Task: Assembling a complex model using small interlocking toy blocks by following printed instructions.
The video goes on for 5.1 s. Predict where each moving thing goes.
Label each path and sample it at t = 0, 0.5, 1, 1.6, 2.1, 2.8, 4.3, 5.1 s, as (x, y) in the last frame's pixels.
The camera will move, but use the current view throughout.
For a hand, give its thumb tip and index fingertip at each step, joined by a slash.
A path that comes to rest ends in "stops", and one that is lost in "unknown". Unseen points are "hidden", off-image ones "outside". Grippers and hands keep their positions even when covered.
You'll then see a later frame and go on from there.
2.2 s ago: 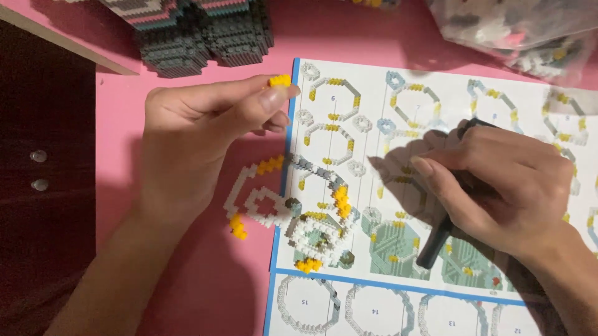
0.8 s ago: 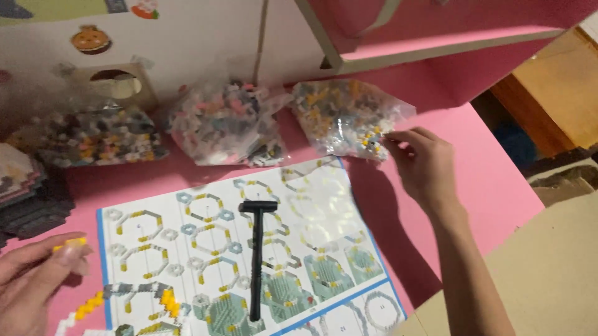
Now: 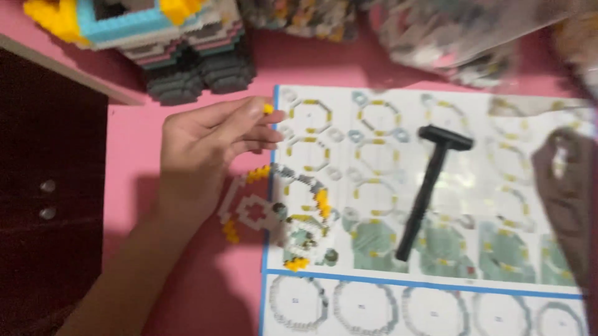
yellow block strip: (267, 109) (270, 124) (276, 128) (278, 137) (302, 158) (296, 148) (352, 196) (352, 200)
small white block: hidden (444, 186) (466, 212) (419, 231) (378, 247) (385, 212) (366, 211) (378, 210)
left hand: (260, 106)/(271, 103) (267, 129)/(277, 121) (275, 134)/(282, 123) (282, 144)/(283, 128) (300, 161)/(312, 150) (284, 152)/(299, 141) (344, 207)/(356, 198) (342, 202)/(353, 194)

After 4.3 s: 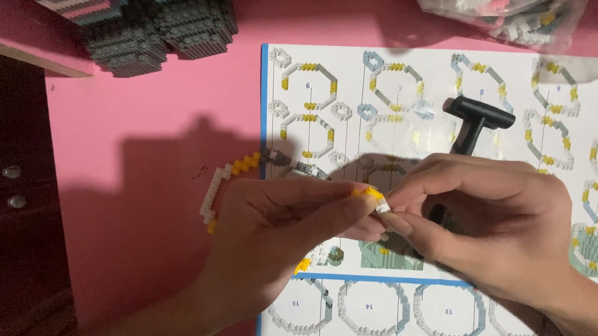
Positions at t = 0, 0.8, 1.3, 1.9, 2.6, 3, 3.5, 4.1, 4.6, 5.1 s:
yellow block strip: (368, 193) (369, 200) (367, 203) (366, 202) (367, 205) (367, 207) (365, 209) (364, 206) (360, 206) (378, 204)
small white block: (382, 206) (397, 205) (387, 204) (385, 202) (382, 203) (382, 205) (379, 206) (377, 203) (378, 203) (392, 199)
right hand: (390, 215)/(390, 203) (409, 218)/(399, 212) (402, 216)/(384, 207) (402, 210)/(386, 209) (400, 210)/(389, 215) (399, 212)/(389, 214) (397, 216)/(390, 215) (394, 217)/(388, 212) (392, 214)/(389, 206) (406, 209)/(402, 205)

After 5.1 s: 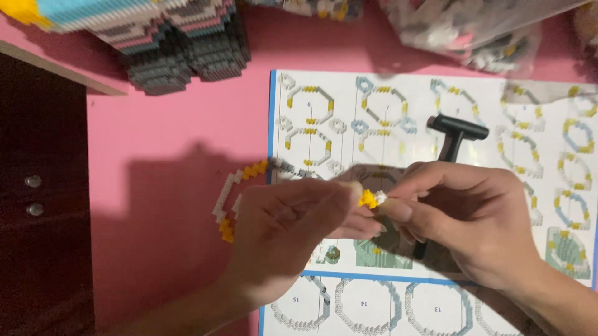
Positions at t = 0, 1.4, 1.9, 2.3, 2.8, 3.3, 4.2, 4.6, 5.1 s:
yellow block strip: (367, 199) (307, 168) (330, 161) (356, 185) (357, 191) (365, 203) (363, 198) (313, 158) (252, 109)
small white block: (380, 197) (322, 173) (345, 181) (367, 189) (373, 193) (379, 198) (376, 194) (354, 185) (263, 105)
small white block: hidden hidden hidden outside hidden hidden (399, 190) (408, 175) (425, 152)
left hand: (349, 195)/(365, 195) (309, 172)/(307, 156) (329, 167)/(336, 174) (348, 180)/(355, 186) (337, 189)/(355, 186) (351, 197)/(365, 204) (352, 200)/(355, 192) (339, 187)/(345, 172) (235, 106)/(261, 103)
right hand: (393, 208)/(391, 205) outside outside outside (416, 182)/(387, 188) (383, 213)/(379, 199) (378, 207)/(372, 201) (420, 181)/(390, 174) (424, 169)/(411, 138)

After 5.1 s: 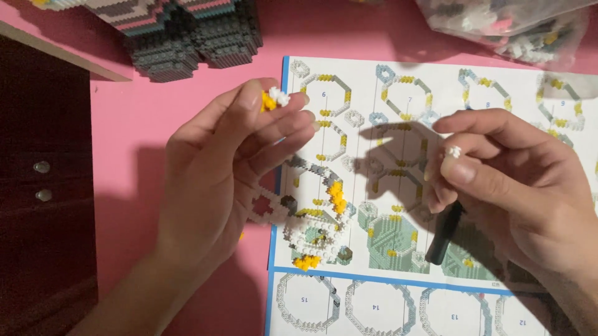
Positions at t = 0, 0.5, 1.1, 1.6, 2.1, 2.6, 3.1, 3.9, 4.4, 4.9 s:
yellow block strip: (268, 101) (258, 105) (266, 108) (291, 124) (359, 193) (386, 231) (397, 213) (395, 210) (395, 210) (389, 196)
small white block: (279, 97) (291, 110) (296, 112) (321, 126) (380, 195) (406, 226) (412, 211) (419, 207) (426, 205) hidden
small white block: (454, 152) (464, 171) (450, 180) (448, 180) (443, 186) (439, 194) (435, 203) (442, 201) (447, 199) hidden
left hand: (250, 97)/(277, 95) (272, 111)/(289, 100) (281, 117)/(297, 103) (310, 140)/(321, 114) (373, 211)/(368, 200) (384, 240)/(377, 228) (387, 218)/(383, 213) (378, 199)/(376, 203) (372, 194)/(368, 210) (355, 174)/(374, 186)
right hand: (452, 170)/(439, 135) (458, 189)/(457, 164) (461, 186)/(455, 168) (456, 189)/(441, 177) (455, 191)/(441, 187) (410, 238)/(396, 222) (413, 217)/(407, 218) (423, 217)/(413, 214) (431, 214)/(422, 216) (439, 200)/(425, 205)

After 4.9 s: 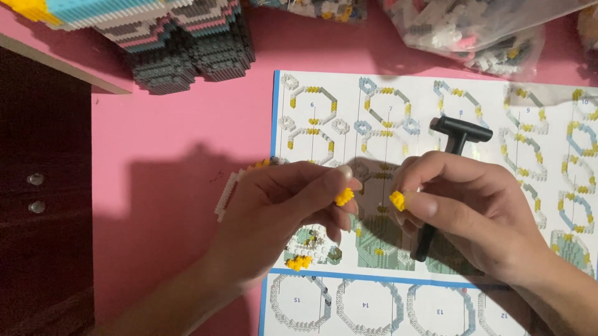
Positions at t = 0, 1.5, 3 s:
yellow block strip: (370, 198) (377, 219) (382, 228)
left hand: (338, 178)/(357, 190) (370, 233)/(372, 189) (369, 234)/(371, 188)
right hand: (414, 201)/(403, 206) (389, 210)/(392, 223) (393, 218)/(399, 240)

